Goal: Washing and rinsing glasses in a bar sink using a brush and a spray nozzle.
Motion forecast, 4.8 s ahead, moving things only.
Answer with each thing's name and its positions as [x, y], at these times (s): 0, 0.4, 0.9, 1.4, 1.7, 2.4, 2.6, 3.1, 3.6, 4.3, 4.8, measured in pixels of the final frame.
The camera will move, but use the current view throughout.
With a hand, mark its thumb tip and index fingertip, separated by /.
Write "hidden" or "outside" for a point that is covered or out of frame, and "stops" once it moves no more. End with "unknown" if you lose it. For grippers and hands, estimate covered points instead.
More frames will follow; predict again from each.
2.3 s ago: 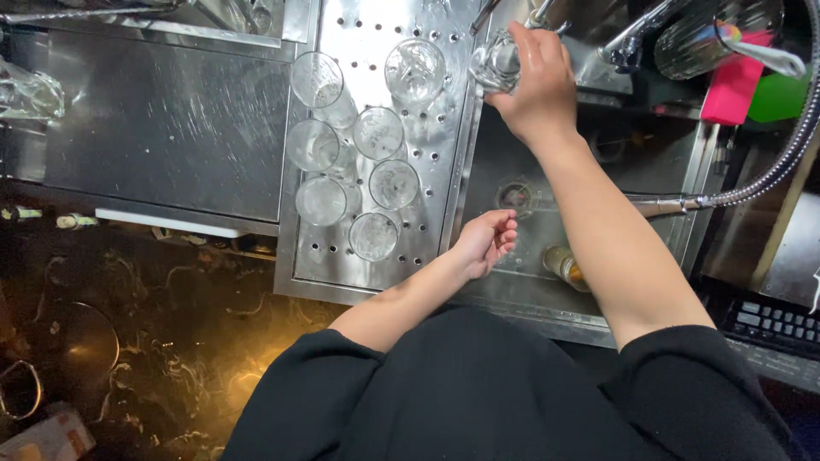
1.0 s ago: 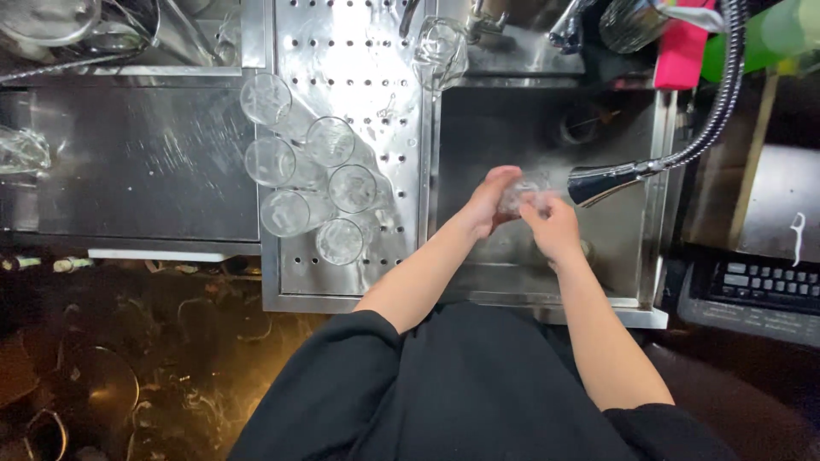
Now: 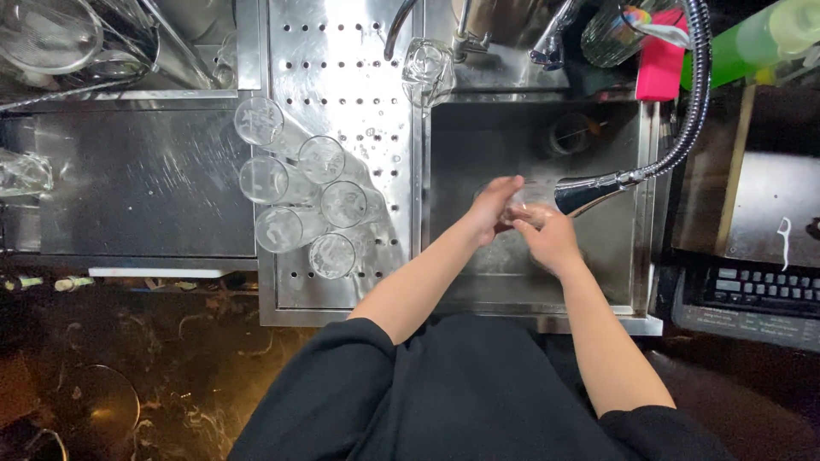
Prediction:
short faceted clear tumbler: [528, 202] [528, 201] [530, 200] [525, 207] [527, 211] [525, 213] [526, 207] [536, 206] [544, 208] [534, 214] [530, 208]
left hand: [522, 183]/[521, 184] [528, 180]/[526, 178] [539, 199]/[534, 182] [535, 186]/[533, 185] [524, 184]/[534, 195] [524, 182]/[528, 188] [528, 189]/[525, 186] [522, 187]/[526, 202] [518, 194]/[521, 206] [522, 195]/[526, 199] [512, 181]/[522, 186]
right hand: [509, 221]/[512, 211] [516, 216]/[519, 210] [553, 198]/[533, 200] [528, 209]/[527, 213] [517, 220]/[533, 230] [523, 215]/[536, 226] [520, 218]/[530, 222] [516, 218]/[567, 190] [518, 225]/[561, 196] [542, 200]/[538, 207] [514, 208]/[526, 195]

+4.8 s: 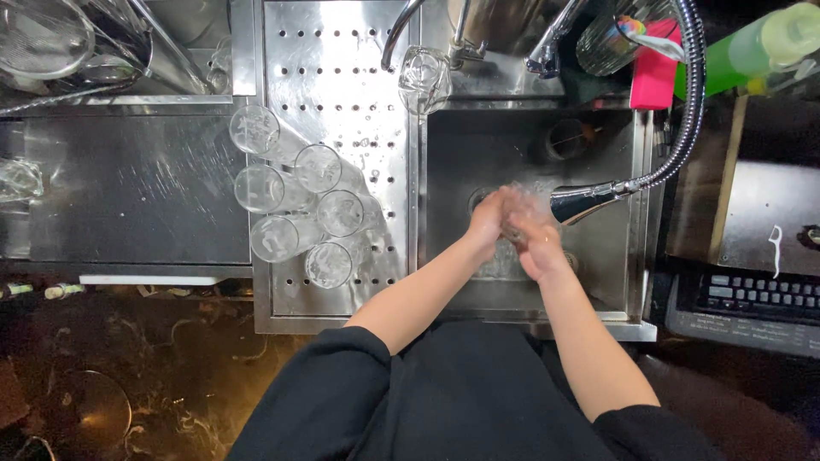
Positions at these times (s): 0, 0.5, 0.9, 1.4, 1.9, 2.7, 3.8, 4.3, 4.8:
short faceted clear tumbler: [525, 215] [527, 224] [531, 220] [528, 209] [526, 209] [429, 148] [542, 222] [503, 250] [429, 152]
left hand: [508, 188]/[518, 193] [509, 199]/[517, 211] [508, 203]/[510, 208] [492, 193]/[496, 194] [489, 192]/[493, 190] [467, 202]/[463, 206] [540, 194]/[546, 194] [527, 271]/[524, 239] [444, 177]/[417, 133]
right hand: [510, 215]/[522, 202] [502, 247]/[525, 219] [504, 240]/[533, 215] [501, 225]/[529, 220] [496, 231]/[530, 202] [432, 165]/[414, 105] [551, 212]/[543, 212] [517, 222]/[487, 224] [454, 150]/[434, 150]

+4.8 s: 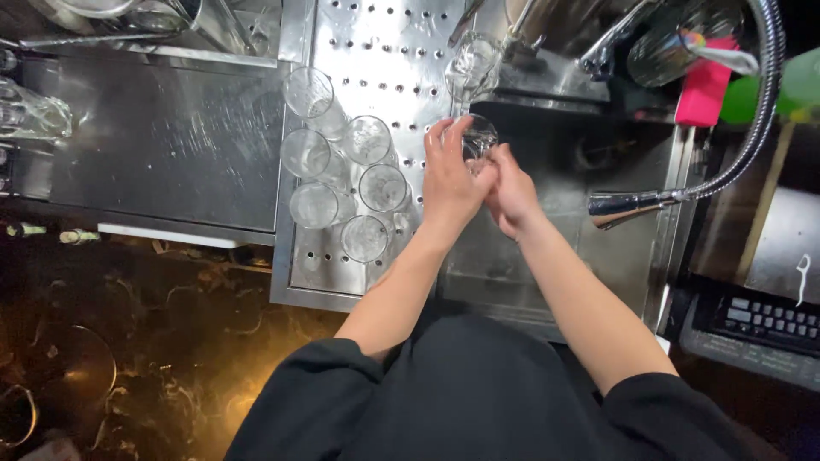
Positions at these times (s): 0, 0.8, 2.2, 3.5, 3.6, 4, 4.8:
short faceted clear tumbler: [475, 141] [449, 128] stops
tall clear beer glass: [387, 193] [387, 193] [540, 188] [521, 185] [525, 178] [509, 189] [529, 193]
left hand: [487, 168]/[469, 120] [488, 190]/[441, 147] [541, 163]/[509, 168] [523, 159]/[525, 170] [529, 161]/[527, 169] [509, 159]/[501, 166] [531, 169]/[509, 166]
right hand: [499, 142]/[476, 141] [491, 142]/[487, 141] [557, 218]/[556, 219] [528, 214]/[525, 208] [537, 212]/[534, 206] [539, 220]/[531, 214] [568, 214]/[546, 213]

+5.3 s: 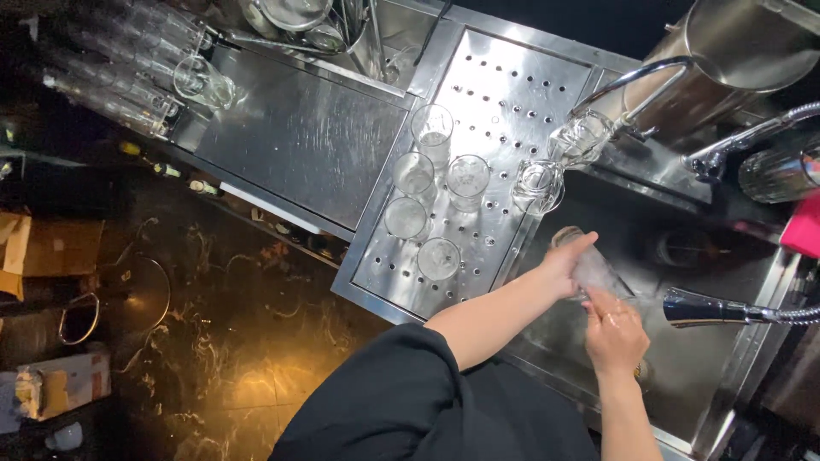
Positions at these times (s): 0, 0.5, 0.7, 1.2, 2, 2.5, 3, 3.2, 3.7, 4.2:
chrome spray nozzle on flexible hose: [702, 309] [702, 309] [702, 309] [702, 309] [702, 309] [702, 309] [702, 309] [702, 309] [702, 309] [671, 289]
left hand: [605, 237]/[573, 249] [596, 231]/[575, 239] [598, 233]/[588, 244] [595, 236]/[573, 243] [576, 228]/[563, 237] [578, 224]/[591, 241] [579, 225]/[582, 238] [578, 222]/[582, 238] [594, 233]/[583, 235] [589, 241]/[577, 228]
right hand: [585, 298]/[590, 297] [623, 287]/[596, 283] [600, 294]/[591, 296] [591, 294]/[606, 305] [601, 291]/[597, 286] [596, 302]/[593, 286] [612, 292]/[610, 282] [613, 299]/[610, 291] [615, 314]/[630, 322] [666, 288]/[704, 279]

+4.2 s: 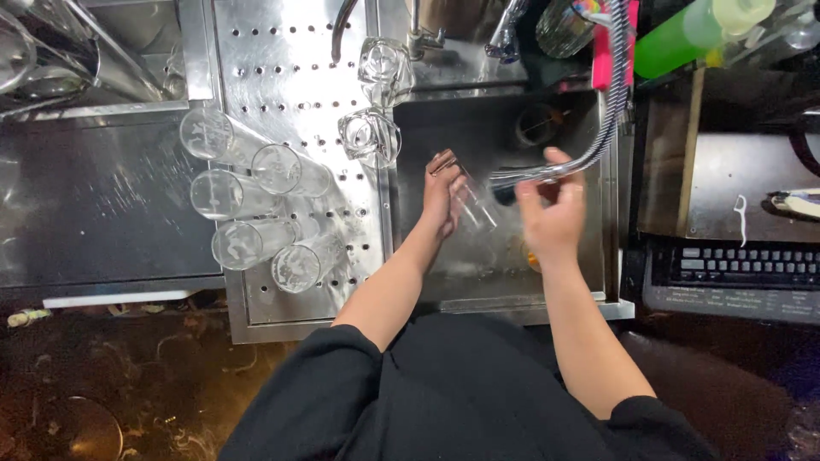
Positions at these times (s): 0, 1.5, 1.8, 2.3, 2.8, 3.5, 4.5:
tall clear beer glass: [463, 191] [433, 217] [446, 245] [439, 280] [85, 398] [138, 216] [130, 222]
tall clear beer glass: [307, 262] [307, 262] [307, 262] [307, 262] [307, 262] [335, 261] [473, 200]
chrome spray nozzle on flexible hose: [523, 181] [510, 197] stops
left hand: [458, 162]/[444, 154] [448, 245]/[428, 187] [462, 274]/[451, 215] [442, 316]/[428, 233] [202, 347]/[129, 319] [206, 212]/[150, 217] [444, 181]/[454, 203]
right hand: [522, 180]/[547, 156] [473, 251]/[469, 225] [448, 272]/[463, 230] [463, 281]/[503, 225] [254, 356]/[221, 365] [344, 285]/[340, 286] [484, 211]/[493, 211]

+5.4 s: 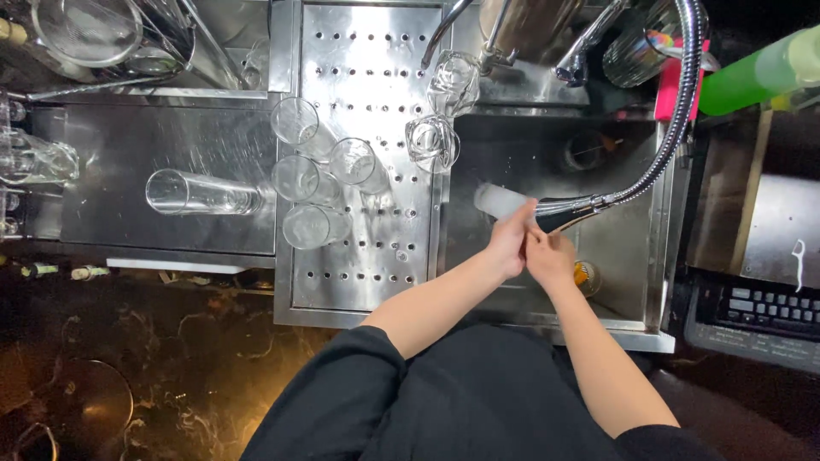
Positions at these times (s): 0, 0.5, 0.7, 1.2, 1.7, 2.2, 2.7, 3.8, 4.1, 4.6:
tall clear beer glass: [506, 205] [511, 203] [506, 204] [503, 202] [502, 195] [489, 198] [503, 205] [505, 201] stops
left hand: [529, 198]/[533, 216] [526, 185]/[512, 187] [518, 178]/[510, 189] [498, 171]/[491, 177] [519, 162]/[483, 148] [468, 167]/[486, 177] [478, 173]/[486, 177] [499, 175]/[511, 186] [493, 164]/[506, 173] [502, 173]/[512, 179]
right hand: [527, 230]/[523, 237] [541, 234]/[547, 230] [533, 231]/[542, 242] [521, 241]/[522, 238] [518, 236]/[527, 232] [500, 214]/[508, 215] [510, 230]/[519, 221] [508, 231]/[519, 232] [497, 234]/[501, 211] [507, 223]/[508, 216]

